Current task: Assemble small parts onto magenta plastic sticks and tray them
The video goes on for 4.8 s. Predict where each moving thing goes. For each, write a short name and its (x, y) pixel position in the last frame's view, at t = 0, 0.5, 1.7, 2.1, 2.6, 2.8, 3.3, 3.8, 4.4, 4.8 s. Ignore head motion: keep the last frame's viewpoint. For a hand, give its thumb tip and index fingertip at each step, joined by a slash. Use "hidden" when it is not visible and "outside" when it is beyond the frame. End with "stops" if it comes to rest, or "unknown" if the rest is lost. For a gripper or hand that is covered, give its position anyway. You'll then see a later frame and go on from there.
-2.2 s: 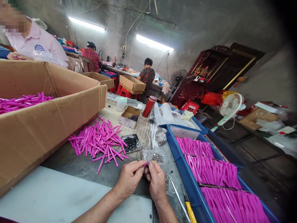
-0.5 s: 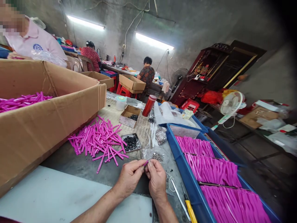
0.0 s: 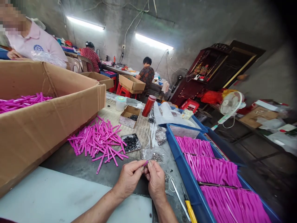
magenta plastic stick: (146, 162) (145, 162) (127, 147) stops
left hand: (143, 167)/(150, 162) (143, 166)/(148, 161) (128, 151)/(129, 145) stops
right hand: (150, 162)/(148, 170) (149, 161)/(147, 167) (138, 164)/(133, 165) (133, 166)/(130, 169) (132, 166)/(130, 169) (132, 166)/(130, 170) (130, 166)/(128, 166) (133, 166)/(129, 168) (133, 163)/(130, 165) (133, 164)/(131, 169)

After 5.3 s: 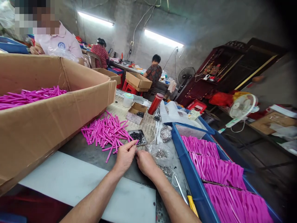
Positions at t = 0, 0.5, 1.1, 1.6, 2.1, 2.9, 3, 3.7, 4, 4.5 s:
magenta plastic stick: (136, 142) (138, 143) (141, 145) stops
clear bag of small metal parts: (166, 171) (166, 171) (166, 171) (166, 171) (166, 171) (166, 171) (166, 171) (166, 171) (152, 156) (157, 162)
left hand: (136, 146)/(138, 141) (138, 146)/(139, 141) (139, 149)/(143, 144) stops
right hand: (138, 157)/(136, 157) (139, 150)/(139, 153) (144, 145)/(145, 147) (145, 145)/(144, 150) (144, 145)/(142, 149) (145, 145)/(142, 147) (145, 145)/(142, 147) (141, 147)/(141, 147) (152, 147)/(152, 145) (159, 155)/(156, 157)

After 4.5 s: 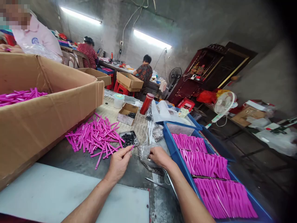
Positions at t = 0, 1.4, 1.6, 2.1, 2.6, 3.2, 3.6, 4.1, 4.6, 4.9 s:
small metal part: hidden (135, 173) (135, 174) (137, 164) (139, 153) (137, 149) stops
clear bag of small metal parts: (150, 163) (159, 172) stops
left hand: (130, 152)/(133, 146) (129, 152)/(132, 146) (129, 152)/(133, 145) (130, 153)/(133, 146) (132, 154)/(136, 147) (134, 154)/(138, 149) stops
right hand: (152, 155)/(149, 157) (138, 171)/(135, 175) (137, 172)/(134, 175) (136, 171)/(134, 174) (139, 154)/(140, 156) (139, 151)/(139, 154) (140, 150)/(138, 156) (139, 150)/(137, 154) stops

